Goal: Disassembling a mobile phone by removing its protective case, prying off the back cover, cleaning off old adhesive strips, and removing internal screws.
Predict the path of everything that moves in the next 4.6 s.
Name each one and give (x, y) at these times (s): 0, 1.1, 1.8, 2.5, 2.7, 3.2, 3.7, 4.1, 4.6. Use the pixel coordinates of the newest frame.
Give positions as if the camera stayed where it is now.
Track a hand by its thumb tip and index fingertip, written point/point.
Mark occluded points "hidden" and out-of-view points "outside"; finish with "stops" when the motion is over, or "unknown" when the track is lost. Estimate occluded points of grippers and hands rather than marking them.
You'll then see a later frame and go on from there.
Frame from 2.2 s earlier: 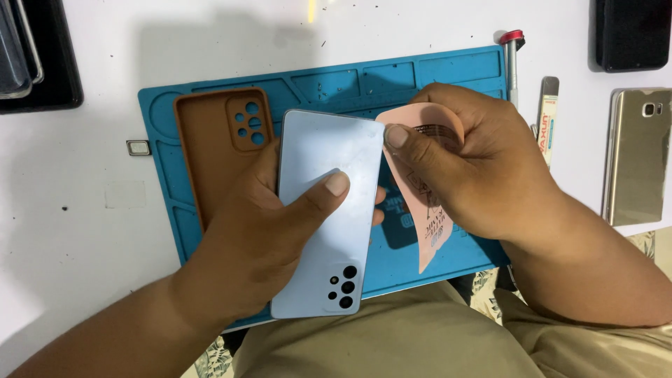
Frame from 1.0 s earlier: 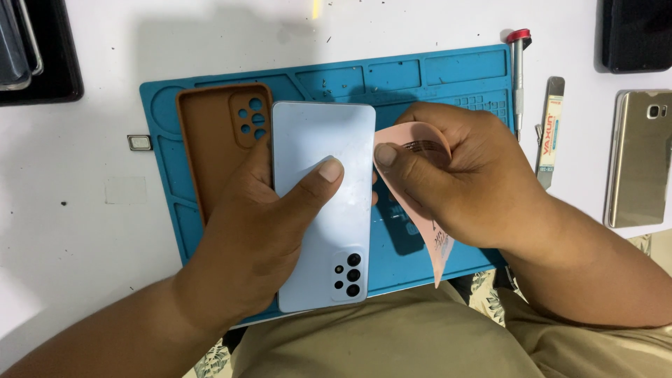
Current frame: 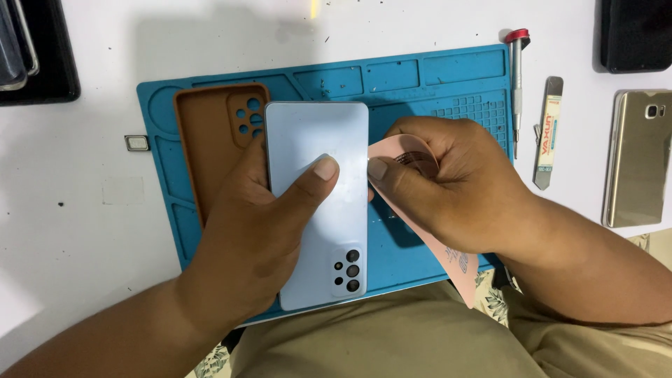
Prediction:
light blue smartphone body: (319, 205) (318, 201) (308, 194) (304, 188) (297, 181) (287, 173) (308, 190) stops
light blue phone back cover: (319, 205) (318, 201) (308, 194) (304, 188) (297, 181) (287, 173) (308, 190) stops
pink printed plastic card: (423, 217) (419, 216) (412, 230) (411, 232) (408, 236) (407, 243) (410, 231) stops
left hand: (328, 163)/(332, 141) (326, 159)/(319, 132) (310, 150)/(306, 116) (309, 147)/(305, 114) (301, 140)/(299, 113) (289, 132)/(256, 97) (310, 149)/(307, 125) (314, 150)/(306, 122) (313, 150)/(303, 117)
right hand: (381, 162)/(392, 189) (374, 154)/(383, 179) (365, 179)/(383, 199) (365, 176)/(382, 202) (357, 188)/(376, 211) (359, 197)/(366, 217) (364, 176)/(380, 201) (365, 171)/(378, 196) (367, 167)/(377, 193)

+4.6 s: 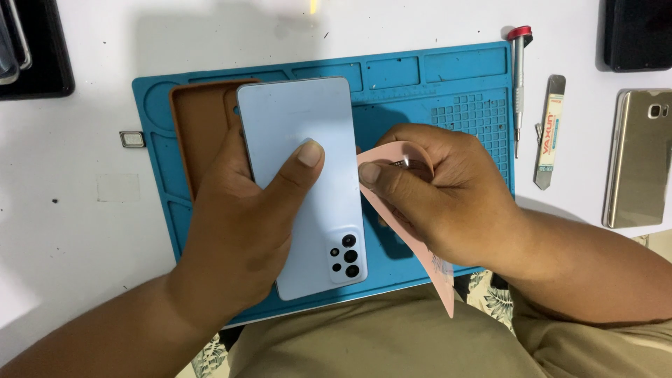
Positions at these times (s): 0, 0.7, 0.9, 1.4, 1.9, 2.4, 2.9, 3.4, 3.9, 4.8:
light blue smartphone body: (307, 187) (320, 198) (316, 197) (296, 179) (275, 157) (260, 149) (267, 130) (237, 109) (230, 108) (235, 105)
light blue phone back cover: (307, 187) (320, 198) (316, 197) (296, 179) (275, 157) (260, 149) (267, 130) (237, 109) (230, 108) (235, 105)
pink printed plastic card: (413, 226) (418, 208) (418, 217) (410, 245) (406, 249) (401, 250) (412, 229) (398, 227) (391, 236) (380, 233)
left hand: (311, 147)/(301, 113) (329, 162)/(325, 135) (324, 156)/(321, 128) (301, 134)/(308, 110) (272, 114)/(248, 93) (248, 107)/(247, 75) (257, 118)/(292, 77) (255, 129)/(226, 54) (254, 127)/(220, 52) (254, 128)/(217, 55)
right hand: (366, 165)/(376, 191) (378, 141)/(380, 161) (374, 152)/(385, 182) (356, 192)/(354, 210) (353, 200)/(365, 224) (353, 202)/(354, 225) (356, 187)/(368, 203) (362, 177)/(374, 207) (353, 188)/(372, 215) (354, 193)/(379, 213)

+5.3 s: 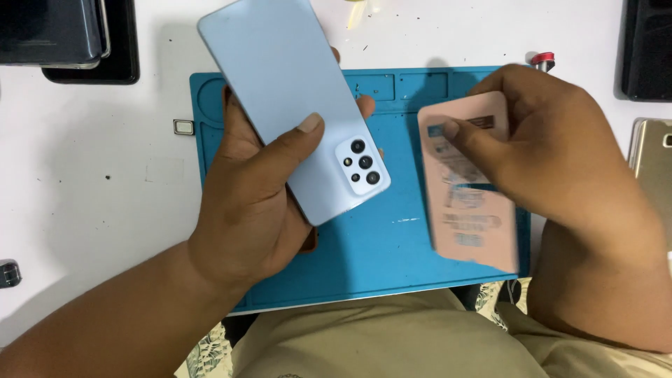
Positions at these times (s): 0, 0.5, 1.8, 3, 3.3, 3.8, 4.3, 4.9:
light blue smartphone body: (297, 105) (384, 192) (363, 189) (376, 240) (406, 213) (403, 122) (408, 115) (412, 116)
light blue phone back cover: (297, 105) (389, 193) (385, 196) (380, 241) (406, 213) (403, 119) (408, 113) (411, 112)
pink printed plastic card: (468, 183) (338, 240) stops
left hand: (314, 122)/(285, 51) (344, 144)/(424, 160) (348, 142)/(424, 171) (387, 176)/(413, 199) (336, 121)/(427, 192) (376, 192)/(325, 56) (355, 170)/(304, 42) (348, 158)/(306, 44)
right hand: (460, 130)/(473, 123) (457, 132)/(448, 101) (445, 137)/(457, 131) (422, 246)/(393, 164) (452, 231)/(434, 140) (421, 197)/(458, 89) (422, 187)/(479, 84) (424, 183)/(470, 81)

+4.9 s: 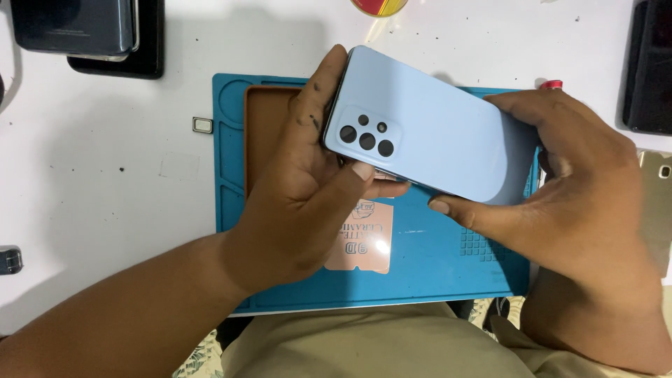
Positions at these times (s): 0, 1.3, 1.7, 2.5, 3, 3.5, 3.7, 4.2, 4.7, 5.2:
light blue smartphone body: (433, 132) (387, 192) (390, 203) (400, 201) (418, 205) (346, 177) (344, 187) (353, 173) stops
light blue phone back cover: (433, 128) (486, 92) (477, 105) (466, 141) (461, 147) (545, 98) (539, 95) (451, 230) (451, 224) (444, 226)
brown phone case: (269, 152) (269, 152) (269, 152) (265, 158) (272, 162) (252, 155) (246, 156) (240, 161) stops
left hand: (373, 168)/(337, 56) (339, 138)/(359, 86) (368, 166)/(363, 93) (378, 193)/(364, 95) (434, 318)/(423, 241) (364, 256)/(369, 237) (360, 255)/(353, 254) (410, 247)/(418, 194) (400, 216)/(413, 188) (402, 223)/(417, 201)
right hand: (436, 197)/(488, 103) (495, 142)/(502, 140) (481, 154)/(490, 111) (467, 204)/(498, 87) (462, 209)/(507, 84) (577, 107)/(555, 130) (596, 99)/(591, 136) (491, 206)/(448, 199) (509, 179)/(479, 174) (475, 164)/(474, 174)

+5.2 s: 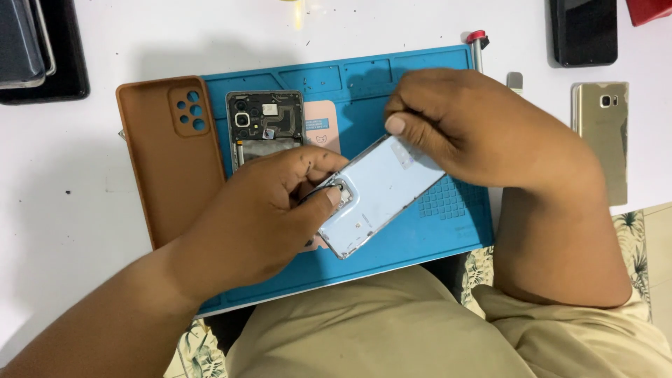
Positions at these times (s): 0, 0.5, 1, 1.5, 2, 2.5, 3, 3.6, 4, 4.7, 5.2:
light blue phone back cover: (380, 190) (361, 197) (368, 185) (371, 210) (373, 215) (376, 204) (375, 174) (373, 206) (371, 211) (376, 218) (376, 218)
left hand: (337, 193)/(356, 172) (331, 183)/(355, 183) (317, 178)/(349, 152) (326, 197)/(317, 220) (316, 192)/(313, 207) (310, 172)/(315, 185) (330, 186)/(333, 141) (347, 196)/(328, 221) (347, 198)/(321, 229) (354, 206)/(336, 233) (351, 208)/(331, 235)
right hand: (392, 124)/(401, 135) (360, 170)/(352, 161) (370, 152)/(369, 142) (359, 181)/(363, 182) (361, 186)/(362, 194) (365, 173)/(367, 183) (369, 135)/(375, 142) (343, 159)/(342, 159) (348, 171)/(346, 171) (363, 187)/(348, 204) (390, 195)/(370, 215)

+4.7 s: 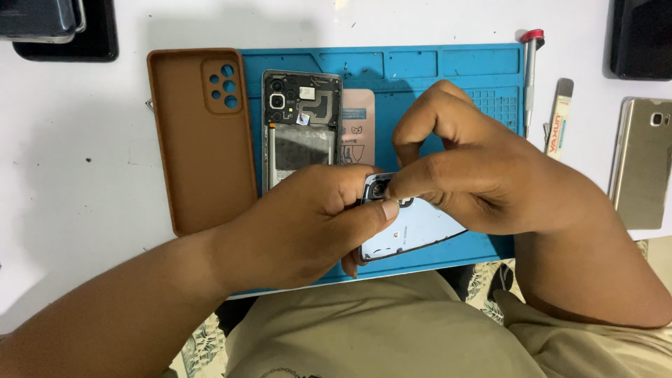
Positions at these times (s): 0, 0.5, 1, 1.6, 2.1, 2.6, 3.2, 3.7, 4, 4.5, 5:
light blue phone back cover: (420, 220) (423, 222) (419, 174) (402, 186) (412, 190) (415, 175) (409, 182) (404, 205) (405, 199) (411, 203) (409, 206)
left hand: (395, 206)/(372, 232) (392, 208)/(368, 233) (386, 190)/(371, 236) (384, 194)/(366, 234) (382, 192)/(366, 237) (378, 156)/(362, 189) (382, 172)/(388, 179) (379, 175)/(386, 187) (381, 168)/(380, 196) (382, 164)/(380, 197) (418, 234)/(404, 220)
right hand: (414, 187)/(392, 203) (448, 200)/(418, 217) (443, 116)/(412, 90) (401, 153)/(388, 151) (412, 185)/(392, 195) (427, 133)/(414, 132) (384, 133)/(417, 87) (383, 136)/(373, 135) (385, 160)/(371, 163) (408, 180)/(389, 182) (431, 113)/(441, 105)

